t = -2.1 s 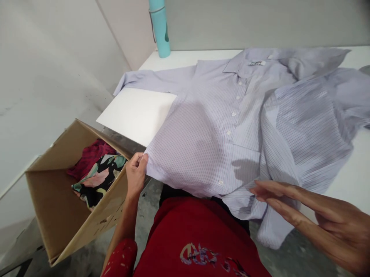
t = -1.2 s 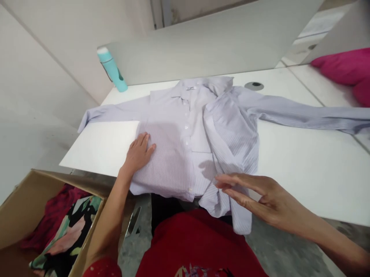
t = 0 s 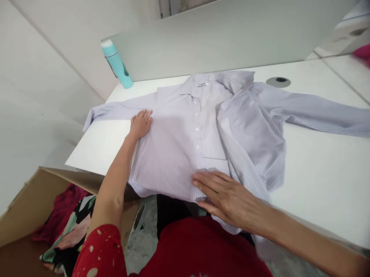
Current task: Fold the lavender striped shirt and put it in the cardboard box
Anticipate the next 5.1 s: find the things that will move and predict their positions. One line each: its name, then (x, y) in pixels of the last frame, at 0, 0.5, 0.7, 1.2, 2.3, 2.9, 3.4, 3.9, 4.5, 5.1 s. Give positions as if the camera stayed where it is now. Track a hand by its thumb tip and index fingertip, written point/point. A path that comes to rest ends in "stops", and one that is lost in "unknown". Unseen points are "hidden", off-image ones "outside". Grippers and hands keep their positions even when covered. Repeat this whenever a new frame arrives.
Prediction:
lavender striped shirt: (207, 140) (205, 138) (206, 139) (207, 142) (203, 139) stops
left hand: (150, 119)/(151, 112) (148, 117)/(148, 109) (162, 119)/(161, 108) (201, 138)/(204, 125) (204, 137)/(203, 123) (204, 138)/(204, 124) (203, 134)/(203, 122) (213, 140)/(229, 134) (220, 145)/(221, 148) (215, 174)/(226, 161)
right hand: (198, 200)/(191, 182) (199, 203)/(194, 183) (200, 204)/(194, 184) (245, 178)/(233, 164) (192, 94)/(194, 96) (193, 93)/(193, 93) (220, 75)/(217, 76) (258, 78)/(257, 79) (239, 80)/(242, 87) (239, 79)/(245, 71)

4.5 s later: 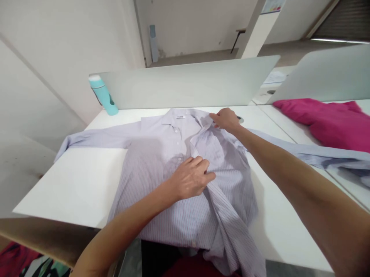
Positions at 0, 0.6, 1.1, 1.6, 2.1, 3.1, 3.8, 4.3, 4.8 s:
lavender striped shirt: (186, 168) (186, 167) (184, 167) (185, 166) (181, 164) (175, 164) (177, 173) (175, 172) (174, 169)
left hand: (204, 176)/(205, 179) (203, 209)/(211, 193) (192, 205)/(196, 202) (185, 209)/(193, 203) (180, 212)/(186, 216) (174, 211)/(178, 210) (178, 217)/(180, 220) (173, 214)/(175, 216) (177, 206)/(180, 201)
right hand: (210, 118)/(213, 123) (211, 117)/(214, 111) (178, 124)/(175, 118) (191, 125)/(189, 118) (186, 115)/(182, 115) (185, 134)/(182, 130) (178, 154)/(172, 147) (174, 155)/(174, 152) (179, 134)/(176, 132)

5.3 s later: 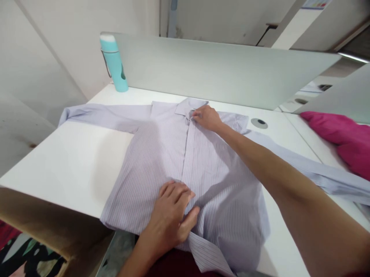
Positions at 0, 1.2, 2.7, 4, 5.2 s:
lavender striped shirt: (188, 158) (187, 160) (188, 161) (188, 161) (196, 180)
left hand: (195, 207)/(197, 197) (198, 209)/(198, 203) (197, 209)/(197, 202) (201, 213)/(200, 205) (173, 252)/(179, 241)
right hand: (195, 117)/(191, 118) (191, 115)/(191, 114) (195, 121)/(191, 120) (198, 113)/(195, 114) outside/(220, 260)

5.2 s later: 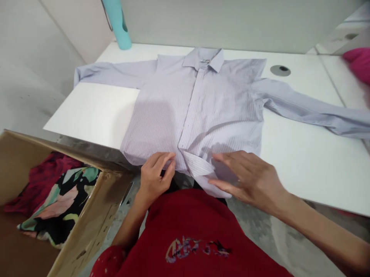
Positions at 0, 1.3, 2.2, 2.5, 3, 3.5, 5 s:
lavender striped shirt: (194, 112) (187, 113) (191, 120) (191, 119) (197, 116) (194, 116) (191, 116)
left hand: (173, 163)/(178, 158) (202, 161)/(216, 178) (195, 159)/(182, 146) (185, 156)/(187, 156) (210, 162)/(207, 166) (193, 166)/(192, 171) (201, 142)/(198, 130)
right hand: (210, 179)/(209, 167) (222, 207)/(207, 191) (208, 76)/(202, 73) (203, 76)/(200, 75) (203, 74)/(200, 72) (200, 76)/(199, 73) (199, 75)/(196, 71)

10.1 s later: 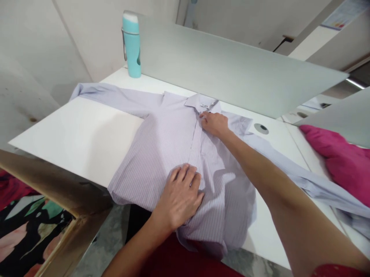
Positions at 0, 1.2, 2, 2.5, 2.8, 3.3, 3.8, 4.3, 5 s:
lavender striped shirt: (192, 154) (196, 160) (195, 163) (197, 163) (196, 163) (196, 160) (195, 158) stops
left hand: (203, 191)/(199, 176) (170, 239)/(167, 225) (208, 267)/(215, 246) outside/(227, 259) (197, 269)/(200, 261) (190, 263)/(183, 272) (176, 245)/(170, 255) (170, 236)/(169, 214) (170, 225)/(171, 219)
right hand: (205, 120)/(201, 117) (286, 220)/(266, 197) (228, 251)/(227, 250) (253, 254)/(253, 255) (255, 255)/(254, 258) (252, 257)/(250, 259) (232, 259)/(233, 266) (209, 253)/(215, 261) (176, 240)/(176, 239)

